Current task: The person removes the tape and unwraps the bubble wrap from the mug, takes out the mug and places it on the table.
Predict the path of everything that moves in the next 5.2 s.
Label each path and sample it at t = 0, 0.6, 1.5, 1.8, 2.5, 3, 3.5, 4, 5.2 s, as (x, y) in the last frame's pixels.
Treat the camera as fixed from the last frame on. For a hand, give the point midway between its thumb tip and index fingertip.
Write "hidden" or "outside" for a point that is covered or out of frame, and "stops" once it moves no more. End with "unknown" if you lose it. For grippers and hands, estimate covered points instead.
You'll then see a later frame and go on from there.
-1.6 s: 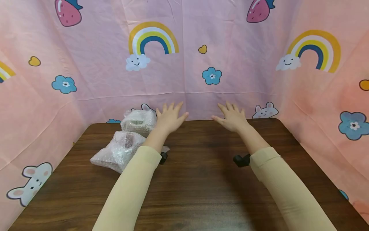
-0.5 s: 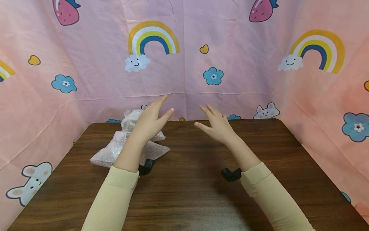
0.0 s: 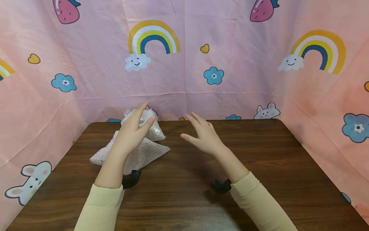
left hand: (146, 109) (124, 117) (105, 127) (104, 133) (105, 151) (108, 153) stops
right hand: (177, 124) (162, 136) (145, 148) (144, 151) (140, 154) (137, 155) stops

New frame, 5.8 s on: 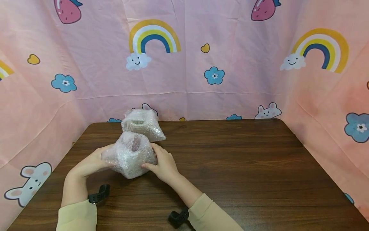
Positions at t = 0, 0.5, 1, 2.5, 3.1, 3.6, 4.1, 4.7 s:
pink patterned mug: (134, 155) (136, 152) (139, 148) (160, 143) (170, 143) (178, 141) (188, 138) (197, 137)
bubble wrap sheet: (131, 155) (134, 153) (137, 150) (158, 145) (168, 143) (176, 142) (186, 139) (196, 137)
right hand: (139, 154) (141, 152) (145, 148) (166, 143) (176, 142) (183, 142) (193, 139) (202, 138)

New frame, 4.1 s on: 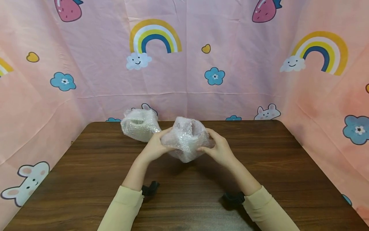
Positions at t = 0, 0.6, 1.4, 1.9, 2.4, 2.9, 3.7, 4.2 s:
pink patterned mug: (188, 139) (197, 138) (202, 139) (202, 140) (202, 141) stops
bubble wrap sheet: (186, 139) (196, 138) (200, 139) (201, 141) stops
left hand: (170, 137) (181, 135) (186, 136) stops
right hand: (193, 140) (202, 139) (207, 139) (208, 140) (208, 141) (208, 141) (209, 140) (209, 136)

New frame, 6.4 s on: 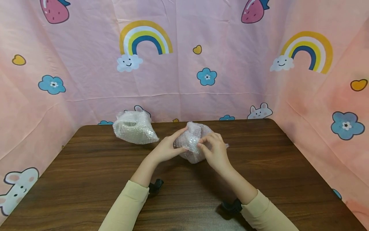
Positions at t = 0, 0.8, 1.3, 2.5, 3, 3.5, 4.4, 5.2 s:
left hand: (182, 138) (183, 138) (183, 136) (164, 127) (164, 126) (159, 132) (161, 127) (166, 130)
right hand: (192, 144) (193, 145) (192, 142) (198, 135) (203, 131) (205, 129) (209, 130) (211, 136)

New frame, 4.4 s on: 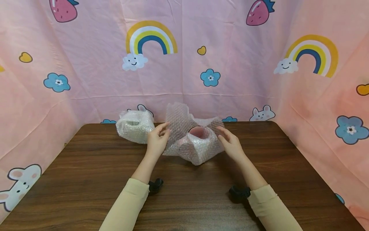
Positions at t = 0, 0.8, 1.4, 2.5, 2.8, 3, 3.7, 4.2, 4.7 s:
left hand: (164, 126) (168, 130) (173, 133) (175, 136) (180, 138) (180, 139) (181, 140) (180, 142) (178, 143)

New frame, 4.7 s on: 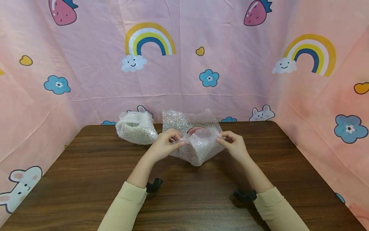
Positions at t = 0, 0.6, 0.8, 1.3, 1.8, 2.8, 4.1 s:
bubble wrap sheet: (195, 140) (196, 141) (197, 142) (197, 147) (198, 152) (198, 164) (199, 166)
left hand: (177, 144) (173, 149) (170, 153) (164, 163) (159, 167) (170, 173) (171, 175)
right hand: (212, 137) (218, 143) (220, 144) (225, 151) (226, 147) (221, 166) unknown

